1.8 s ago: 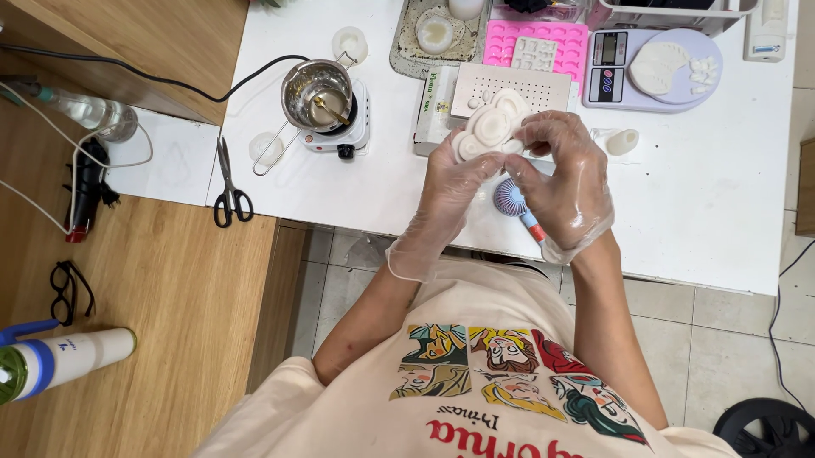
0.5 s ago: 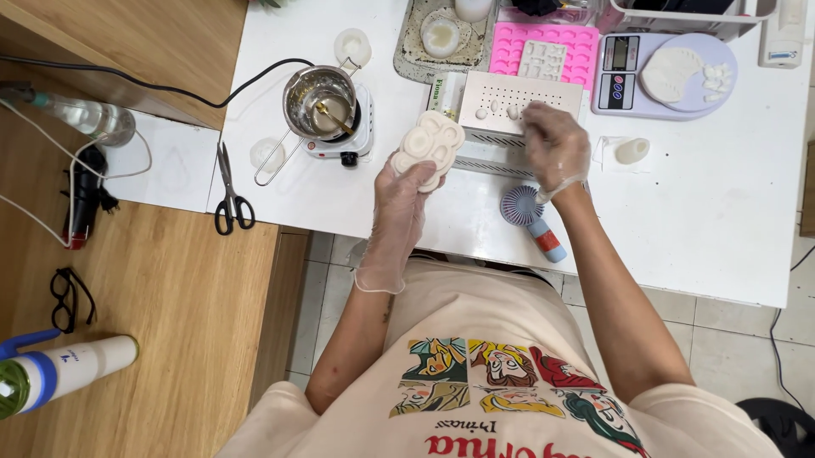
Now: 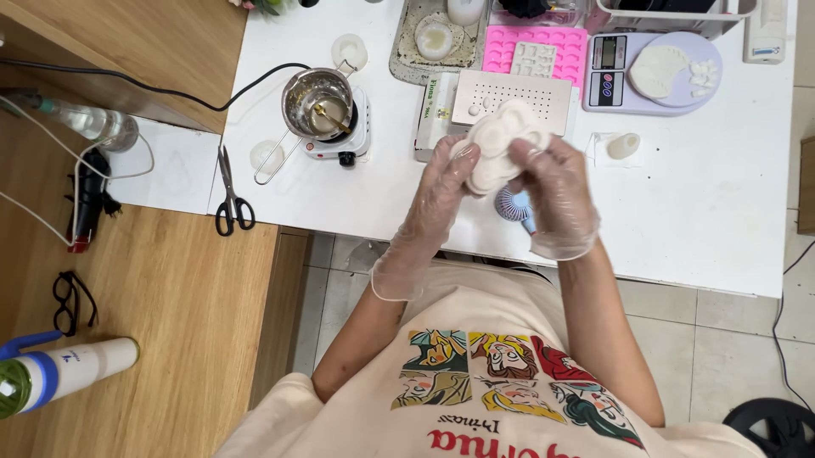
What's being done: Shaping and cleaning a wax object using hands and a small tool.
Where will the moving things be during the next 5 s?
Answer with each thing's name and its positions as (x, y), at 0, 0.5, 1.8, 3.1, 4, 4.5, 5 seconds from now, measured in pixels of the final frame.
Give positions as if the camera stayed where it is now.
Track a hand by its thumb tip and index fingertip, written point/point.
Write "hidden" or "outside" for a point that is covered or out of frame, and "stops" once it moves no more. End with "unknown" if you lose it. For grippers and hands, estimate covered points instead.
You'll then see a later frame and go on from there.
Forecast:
white silicone mold: (500, 145) (515, 146) (480, 144) (485, 133) (499, 154) (497, 123) (492, 139)
left hand: (468, 151)/(480, 135) (489, 166)/(509, 151) (464, 170)/(478, 163) (482, 169)/(489, 162) (493, 185)/(507, 174) (491, 176)/(497, 156) (472, 165)/(458, 132)
right hand: (514, 147)/(503, 147) (541, 142)/(524, 145) (476, 187)/(486, 156) (493, 179)/(514, 152) (487, 188)/(504, 155) (504, 181)/(501, 162) (523, 165)/(512, 164)

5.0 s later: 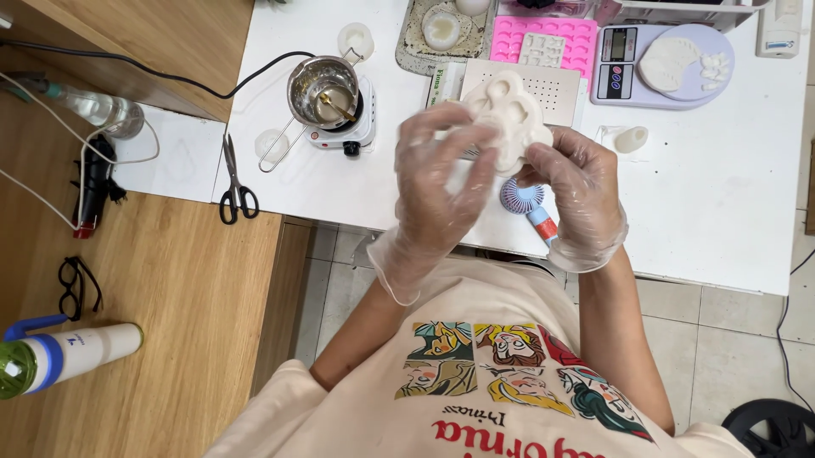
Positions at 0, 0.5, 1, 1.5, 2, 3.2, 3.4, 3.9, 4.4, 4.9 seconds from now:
white silicone mold: (506, 121) (508, 126) (509, 138) (503, 141) (505, 158) (502, 147) (511, 150) (507, 153) (513, 152) (515, 151)
left hand: (485, 146)/(472, 112) (510, 154)/(515, 132) (512, 162)/(509, 146) (510, 165)/(501, 148) (504, 164)/(501, 144) (321, 45)/(318, 52) (326, 78)/(323, 84) (315, 92)/(326, 92) (326, 92)/(323, 93) (325, 76)/(325, 83)
right hand: (536, 149)/(524, 148) (527, 160)/(519, 149) (524, 166)/(517, 158) (517, 166)/(511, 160) (509, 170)/(506, 174) (530, 165)/(523, 168) (539, 167)/(532, 167) (537, 171)/(530, 168) (541, 170)/(535, 168) (544, 168)/(537, 171)

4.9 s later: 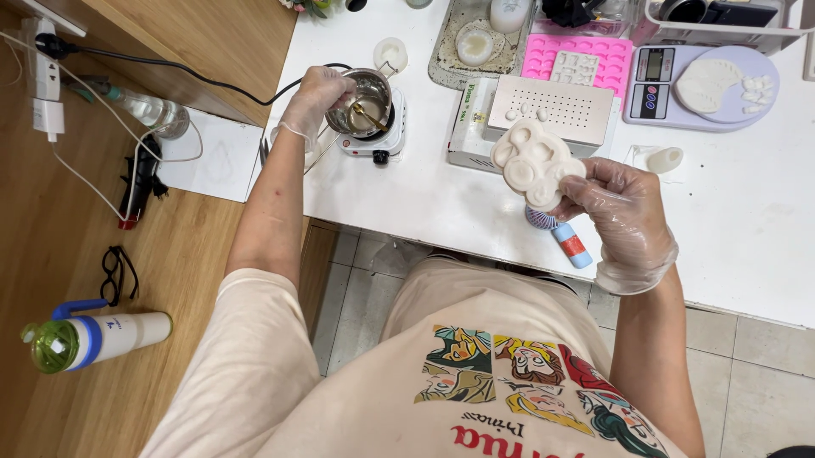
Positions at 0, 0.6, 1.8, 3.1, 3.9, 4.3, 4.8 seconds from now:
white silicone mold: (537, 164) (541, 164) (530, 216) (516, 203) (536, 195) (530, 220) (530, 225)
left hand: (353, 87)/(353, 94) (361, 78)/(351, 86) (539, 208)/(543, 196) (533, 189)/(531, 184) (544, 196)/(543, 159) (545, 208)/(543, 172) (540, 216)/(540, 175)
right hand: (567, 182)/(559, 184) (572, 183)/(563, 181) (564, 175)/(551, 188) (533, 196)/(542, 169) (561, 183)/(549, 171) (557, 197)/(538, 187) (561, 198)/(533, 188)

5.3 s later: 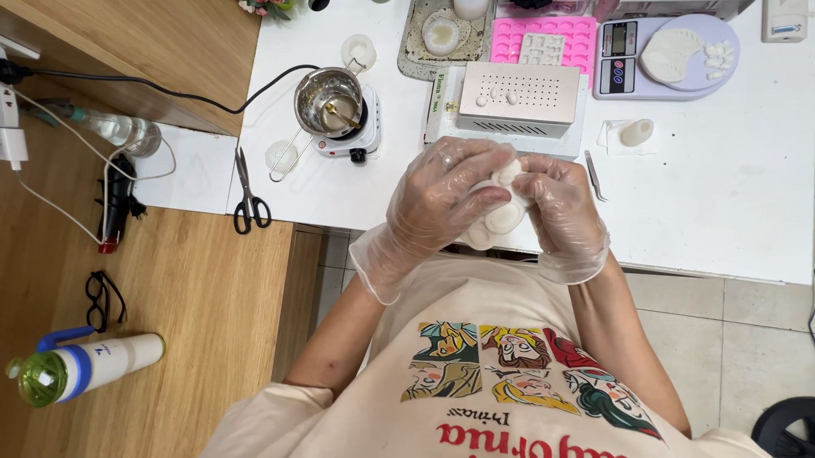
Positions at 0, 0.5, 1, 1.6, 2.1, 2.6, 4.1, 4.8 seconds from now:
white silicone mold: (499, 206) (499, 191) (501, 195) (497, 189) (488, 197) (487, 193) (503, 180) (585, 162)
small white wax flower: hidden hidden hidden hidden (485, 177) (482, 175) (442, 140) (464, 100)
left hand: (511, 199)/(504, 154) (498, 185)/(505, 156) (500, 187)/(495, 158) (491, 181)/(488, 152) (486, 188)/(481, 159) (480, 186)/(477, 161) (432, 149)/(441, 124) (462, 104)/(468, 82)
right hand: (520, 183)/(502, 172) (511, 175)/(501, 175) (514, 181)/(505, 178) (511, 174)/(499, 170) (509, 182)/(494, 169) (501, 177)/(489, 167) (540, 167)/(533, 160) (631, 149)/(624, 149)

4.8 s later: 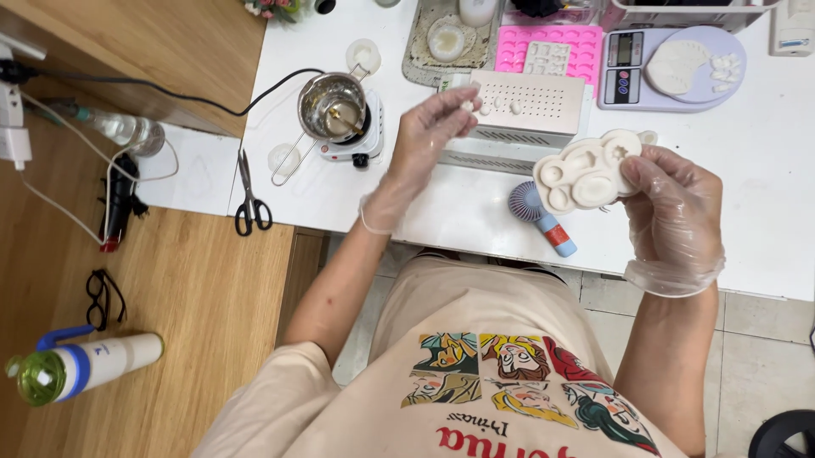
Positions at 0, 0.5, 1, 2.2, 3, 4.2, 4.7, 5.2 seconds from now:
white silicone mold: (587, 172) (600, 172) (613, 176) (518, 156) (493, 184) (483, 195) stops
small white wax flower: (467, 107) (508, 114) hidden (482, 86) stops
left hand: (466, 111)/(473, 89) (510, 129)/(512, 100) (487, 94)/(496, 76) (478, 167)/(497, 162) (476, 165)/(502, 152) (488, 170)/(496, 174) stops
right hand: (633, 160)/(627, 160) (653, 163)/(644, 155) (665, 165)/(654, 158) (605, 155)/(566, 157) (527, 186)/(533, 162) (497, 187)/(500, 162) (501, 188)/(510, 161) (495, 181)/(501, 159)

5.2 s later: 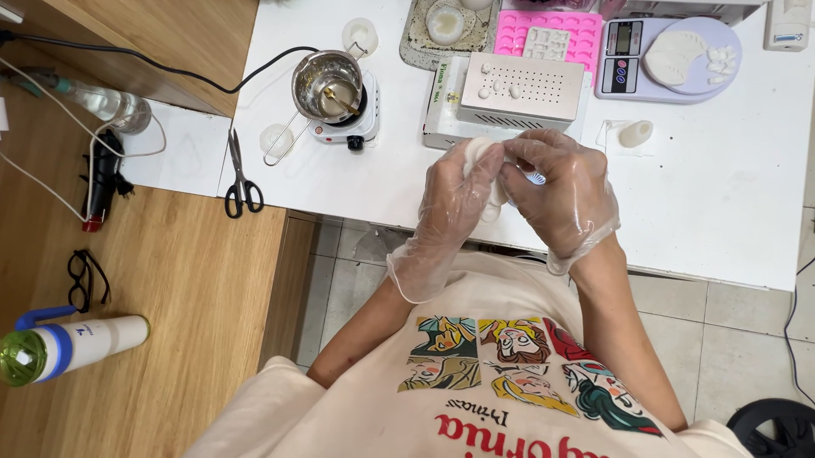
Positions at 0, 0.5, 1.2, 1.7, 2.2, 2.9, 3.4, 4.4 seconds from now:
white silicone mold: (485, 176) (493, 176) (488, 178) (440, 184) (412, 186) (429, 180) (479, 145) (486, 166)
small round white wax flower: hidden (521, 160) (531, 158) (573, 111) (547, 97) (543, 94) stops
left hand: (498, 150)/(504, 155) (508, 152)/(503, 154) (491, 143)/(502, 151) (432, 155)/(444, 159) (401, 156)/(412, 167) (419, 147)/(429, 154) (456, 140)/(461, 129) (465, 149)/(484, 146)
right hand: (503, 163)/(510, 141) (527, 165)/(522, 146) (552, 166)/(531, 146) (573, 121)/(575, 103) (538, 109)/(547, 95) (534, 109)/(545, 86) (511, 164)/(514, 128) (527, 159)/(539, 135)

